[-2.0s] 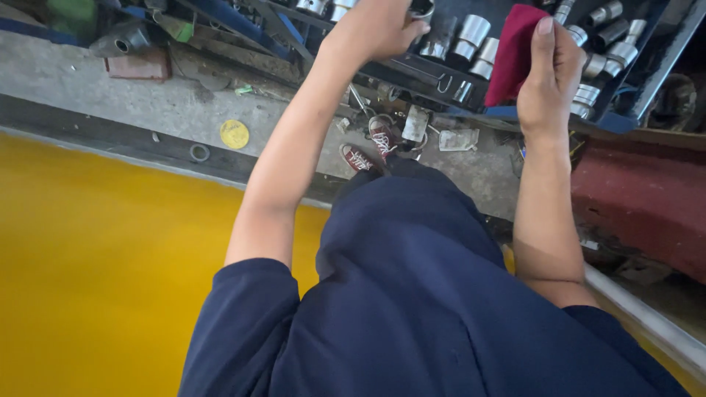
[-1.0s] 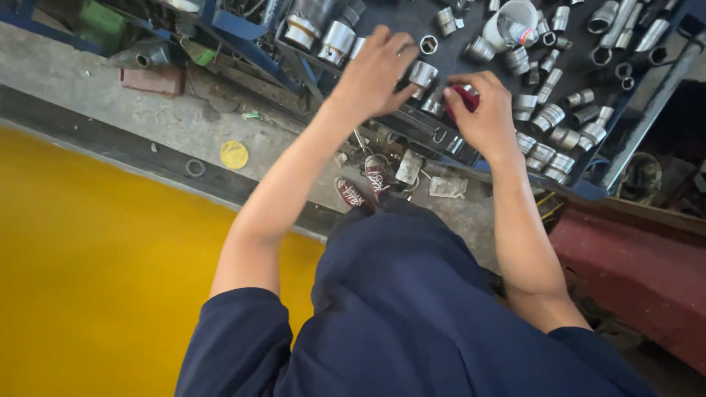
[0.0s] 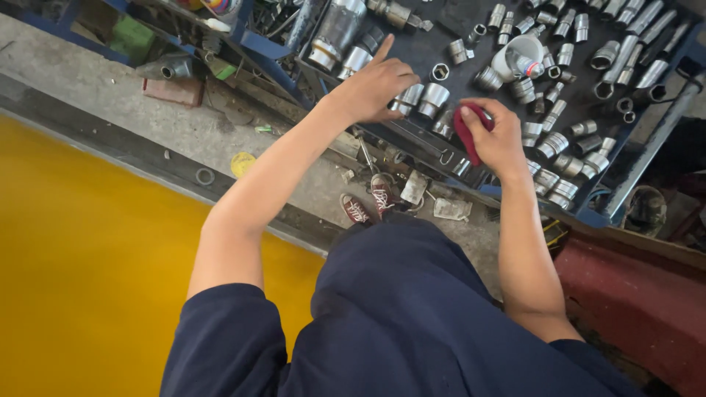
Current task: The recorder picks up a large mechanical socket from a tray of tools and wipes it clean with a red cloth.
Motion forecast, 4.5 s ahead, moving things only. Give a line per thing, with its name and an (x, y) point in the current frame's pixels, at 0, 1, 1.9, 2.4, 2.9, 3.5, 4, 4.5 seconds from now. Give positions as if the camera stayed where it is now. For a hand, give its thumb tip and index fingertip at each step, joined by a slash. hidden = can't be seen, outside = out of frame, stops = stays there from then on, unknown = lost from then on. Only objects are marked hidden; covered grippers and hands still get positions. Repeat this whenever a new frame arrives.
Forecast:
large chrome socket: (407, 98) (413, 110) (389, 216) (357, 284) (350, 288) (341, 292) hidden hidden
red cloth: (470, 129) (469, 125) (411, 220) (376, 285) (335, 293) (348, 305) (339, 312) (335, 308)
left hand: (397, 115)/(416, 82) (411, 126)/(417, 110) (385, 205)/(370, 192) (329, 279)/(346, 268) (327, 305)/(338, 281) (328, 300)/(342, 275) (338, 300)/(342, 274) (328, 299)/(332, 279)
right hand: (463, 110)/(464, 103) (453, 123)/(462, 95) (392, 240)/(382, 202) (381, 299)/(333, 272) (366, 317)/(326, 323) (382, 304)/(348, 314) (362, 306)/(330, 302) (360, 302)/(327, 297)

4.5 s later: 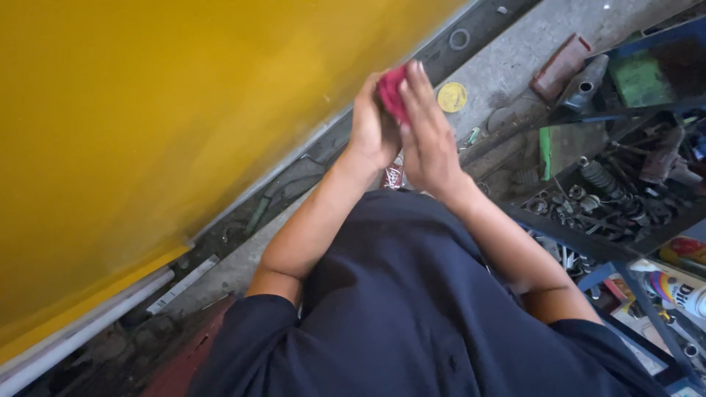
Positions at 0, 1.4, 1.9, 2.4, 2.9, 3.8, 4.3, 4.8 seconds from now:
red cloth: (393, 94) (400, 99) (397, 103) (397, 118) (388, 122) (393, 107) (400, 91) (396, 93)
left hand: (377, 73)/(402, 70) (392, 68)/(428, 78) (372, 70)/(422, 75) (383, 74)/(419, 91) (380, 79)/(395, 98) (368, 77)/(407, 83) (385, 64)/(407, 61) (381, 71)/(409, 65)
right hand: (405, 122)/(406, 80) (403, 139)/(402, 105) (408, 130)/(404, 96) (402, 160)/(395, 131) (400, 162)/(387, 133) (409, 140)/(406, 107) (407, 125)/(406, 90) (413, 121)/(409, 88)

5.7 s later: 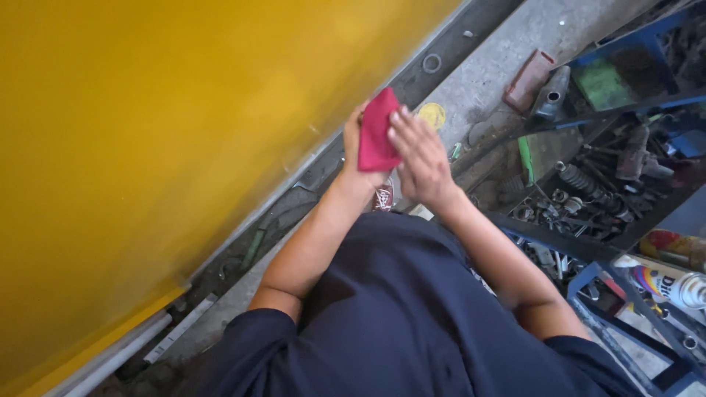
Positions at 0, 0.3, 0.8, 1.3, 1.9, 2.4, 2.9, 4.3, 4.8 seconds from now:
red cloth: (377, 131) (369, 121) (375, 127) (377, 133) (377, 126) (380, 131) (446, 104) (381, 142) (448, 120)
left hand: (364, 104)/(382, 101) (354, 102)/(375, 95) (354, 91)/(383, 94) (357, 93)/(378, 100) (366, 98)/(396, 98) (366, 100)/(394, 99) (347, 92)/(374, 107) (343, 84)/(377, 100) (347, 93)/(384, 102)
right hand: (400, 155)/(391, 127) (390, 142)/(382, 113) (394, 152)/(384, 123) (392, 158)/(384, 132) (389, 147)/(380, 120) (381, 157)/(378, 118) (469, 111)/(463, 96) (389, 172)/(382, 145) (484, 110)/(457, 89)

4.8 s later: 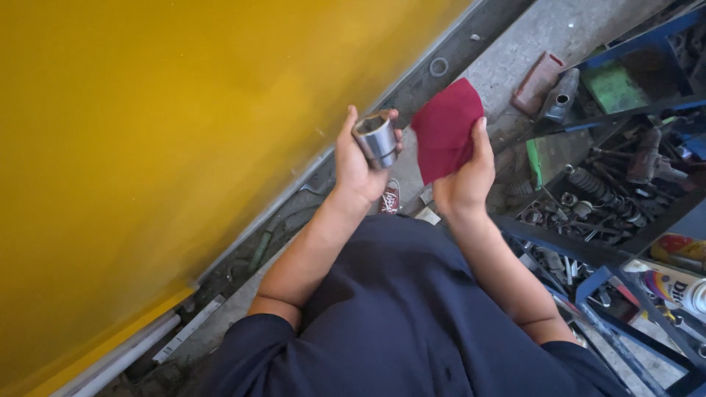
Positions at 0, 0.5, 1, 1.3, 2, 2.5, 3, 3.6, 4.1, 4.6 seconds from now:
large chrome socket: (376, 140) (366, 131) (375, 151) (377, 149) (388, 154) (369, 146) (376, 149) (370, 137) (375, 138) (369, 145)
red cloth: (447, 130) (379, 152) (385, 137) (393, 143) (394, 138) (382, 130) (390, 139) (386, 139) (421, 152) (386, 138)
left hand: (348, 107)/(384, 115) (356, 106)/(384, 119) (370, 117)/(384, 119) (364, 114)/(380, 121) (378, 113)/(403, 106) (351, 104)/(386, 110) (355, 113)/(383, 122) (350, 109)/(391, 119) (345, 111)/(378, 115) (353, 114)/(374, 117)
right hand: (481, 120)/(454, 101) (389, 178)/(380, 151) (400, 158)/(396, 126) (402, 168)/(394, 144) (407, 151)/(399, 118) (387, 164)/(378, 133) (399, 166)/(392, 138) (390, 171)/(384, 144) (436, 167)/(426, 135) (399, 161)/(388, 128)

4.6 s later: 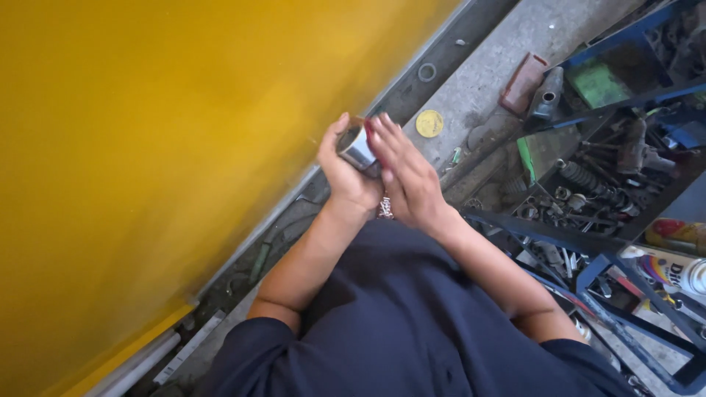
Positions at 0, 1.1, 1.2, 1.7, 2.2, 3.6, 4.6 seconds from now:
large chrome socket: (357, 149) (404, 165) (399, 168) (380, 161) (387, 172) (396, 176) (396, 157)
red cloth: (374, 141) (403, 198) (401, 199) (444, 149) (411, 166) (466, 181) (505, 125)
left hand: (339, 119)/(361, 122) (410, 180)/(410, 143) (391, 171)/(405, 147) (355, 147)/(389, 140) (393, 125)/(418, 141) (394, 141)/(414, 118) (385, 112)/(404, 102)
right hand: (388, 163)/(375, 131) (409, 155)/(396, 169) (409, 155)/(388, 160) (454, 155)/(437, 140) (423, 203)/(400, 176) (495, 198)/(463, 178) (502, 139)/(492, 127)

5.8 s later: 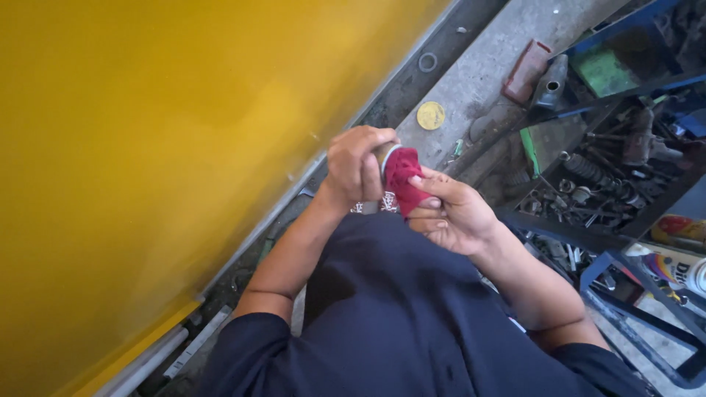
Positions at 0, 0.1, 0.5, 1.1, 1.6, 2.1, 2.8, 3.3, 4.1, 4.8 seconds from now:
large chrome socket: (385, 159) (378, 158) (381, 151) (382, 168) (382, 182) (399, 159) (389, 153) (398, 157) (391, 147) (403, 146)
red cloth: (405, 179) (406, 171) (470, 130) (403, 170) (412, 171) (420, 138) (406, 143) (418, 135) (413, 134) (418, 128)
left hand: (378, 151)/(387, 135) (360, 140)/(365, 119) (357, 114)/(373, 102) (385, 109)/(427, 144) (402, 127)/(445, 159) (398, 114)/(419, 109) (370, 100)/(402, 94) (388, 103)/(418, 95) (370, 97)/(401, 87) (388, 109)/(416, 102)
right hand: (421, 176)/(405, 172) (428, 176)/(412, 169) (506, 133)/(510, 146) (444, 205)/(410, 169) (435, 206)/(428, 191) (441, 153)/(428, 106) (418, 160)/(403, 128) (423, 148)/(413, 118) (420, 148)/(406, 118) (440, 144)/(427, 105)

